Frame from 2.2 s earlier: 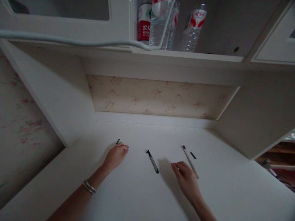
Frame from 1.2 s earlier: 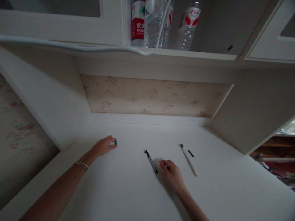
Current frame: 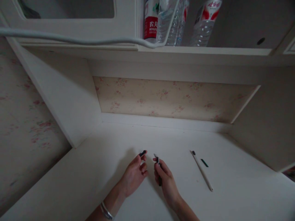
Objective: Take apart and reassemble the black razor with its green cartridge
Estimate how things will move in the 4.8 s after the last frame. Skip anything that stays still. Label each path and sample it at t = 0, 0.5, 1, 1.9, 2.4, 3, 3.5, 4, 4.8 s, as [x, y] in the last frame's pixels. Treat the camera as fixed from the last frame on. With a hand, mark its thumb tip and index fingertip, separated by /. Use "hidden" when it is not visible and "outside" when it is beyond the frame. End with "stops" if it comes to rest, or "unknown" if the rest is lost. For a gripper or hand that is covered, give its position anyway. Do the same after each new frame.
black and grey razor handle: [159, 171] [155, 175] [156, 177] [155, 178] [155, 176] [156, 176] [156, 178] [158, 179] [158, 179]
green razor cartridge: [143, 153] [146, 157] [148, 159] [150, 161] [151, 162] [150, 163] [148, 167] stops
left hand: [140, 157]/[145, 153] [143, 160]/[149, 156] [144, 161]/[153, 159] [147, 165]/[153, 159] [148, 167]/[152, 160] [148, 168]/[152, 160] [147, 174]/[151, 164] [148, 179]/[150, 163] [145, 179]/[151, 165]
right hand: [157, 163]/[153, 161] [154, 166]/[149, 173] [154, 167]/[150, 175] [153, 168]/[150, 177] [154, 168]/[150, 176] [155, 167]/[152, 178] [152, 169]/[155, 184] [152, 171]/[159, 186] [151, 174]/[151, 186]

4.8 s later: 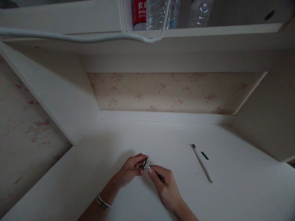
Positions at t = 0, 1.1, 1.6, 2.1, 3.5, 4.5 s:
black and grey razor handle: [156, 173] [156, 173] [156, 172] [156, 173] [155, 180] [156, 182]
right hand: [148, 169]/[149, 180] [150, 166]/[153, 178] [151, 165]/[154, 178] [151, 165]/[151, 177] [150, 169]/[149, 182] [152, 165]/[145, 175]

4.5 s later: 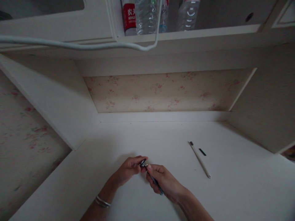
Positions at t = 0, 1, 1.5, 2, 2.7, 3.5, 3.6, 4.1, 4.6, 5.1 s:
black and grey razor handle: [154, 180] [150, 165] [146, 171] [142, 172] [144, 168] [151, 162] [151, 162] [154, 159] [161, 156] [185, 154]
green razor cartridge: [143, 163] [142, 157] [144, 154] [142, 154] [147, 154] [156, 147] [157, 147] [159, 146] [165, 141] [182, 142]
left hand: [140, 169]/[149, 160] [141, 161]/[144, 154] [143, 158]/[144, 154] [143, 157]/[144, 156] [145, 160]/[145, 152] [149, 165]/[152, 166] stops
right hand: [150, 164]/[144, 175] [147, 164]/[147, 164] [149, 160]/[144, 164] [148, 160]/[143, 166] [147, 163]/[144, 159] [154, 156]/[152, 152] [154, 156]/[152, 152] [156, 154]/[154, 153] [163, 150]/[164, 148] [184, 151]/[183, 151]

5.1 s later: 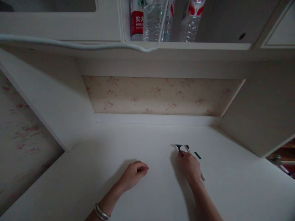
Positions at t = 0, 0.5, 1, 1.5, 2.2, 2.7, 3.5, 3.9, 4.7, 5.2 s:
left hand: [147, 170]/[148, 170] [148, 171]/[149, 171] [149, 169]/[150, 170] [147, 162]/[149, 166] [146, 162]/[149, 164] [146, 164]/[148, 164] [146, 167]/[148, 164] stops
right hand: [181, 154]/[180, 154] [185, 155]/[183, 155] [169, 152]/[169, 152] [146, 171]/[143, 169] [145, 171]/[143, 168] [146, 171]/[143, 170] [145, 171]/[143, 173] [145, 174]/[145, 175] stops

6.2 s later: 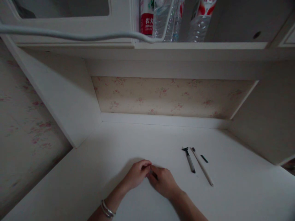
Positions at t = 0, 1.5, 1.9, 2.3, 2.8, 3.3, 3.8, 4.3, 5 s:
black and grey razor handle: [190, 161] [190, 161] [190, 161] [190, 161] [190, 161] [190, 161] [190, 161] [188, 156] [164, 159]
green razor cartridge: [185, 149] [185, 149] [185, 149] [185, 149] [185, 149] [185, 149] [185, 149] [185, 149] [159, 147]
right hand: [150, 174]/[148, 175] [150, 174]/[149, 174] [150, 174]/[149, 174] [150, 174]/[149, 175] [150, 174]/[149, 174] [150, 174]/[149, 174] [150, 174]/[149, 175] [183, 154]/[181, 153] [165, 157]/[165, 153]

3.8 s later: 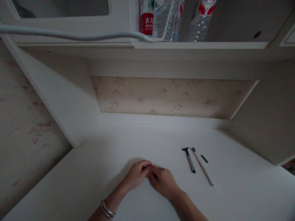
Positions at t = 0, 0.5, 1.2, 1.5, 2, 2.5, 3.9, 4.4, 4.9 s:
black and grey razor handle: [190, 161] [188, 156] [164, 159] [148, 160] [129, 155] [127, 154] [114, 148] [115, 148] [111, 149]
green razor cartridge: [185, 149] [185, 149] [159, 147] [141, 150] [126, 141] [125, 142] [117, 141] [118, 141] [111, 142]
white toothbrush: [203, 167] [203, 167] [203, 167] [203, 167] [203, 167] [201, 164] [119, 152] [121, 149] [119, 149]
thin dark green razor cover: [205, 158] [205, 158] [205, 158] [205, 158] [205, 158] [205, 158] [205, 158] [200, 156] [196, 154]
left hand: [151, 168]/[154, 167] [151, 168]/[153, 166] [152, 167]/[154, 170] [148, 159]/[150, 164] [130, 148]/[133, 149] [133, 152]/[133, 154] [117, 149]/[116, 149] [123, 153]/[124, 151] [120, 154]/[124, 152]
right hand: [150, 174]/[149, 175] [183, 154]/[181, 153] [165, 157]/[165, 153] [149, 159]/[148, 160] [166, 157]/[164, 155] [205, 168]/[204, 169] [125, 154]/[123, 161] [187, 146]/[186, 148] [199, 156]/[197, 157]

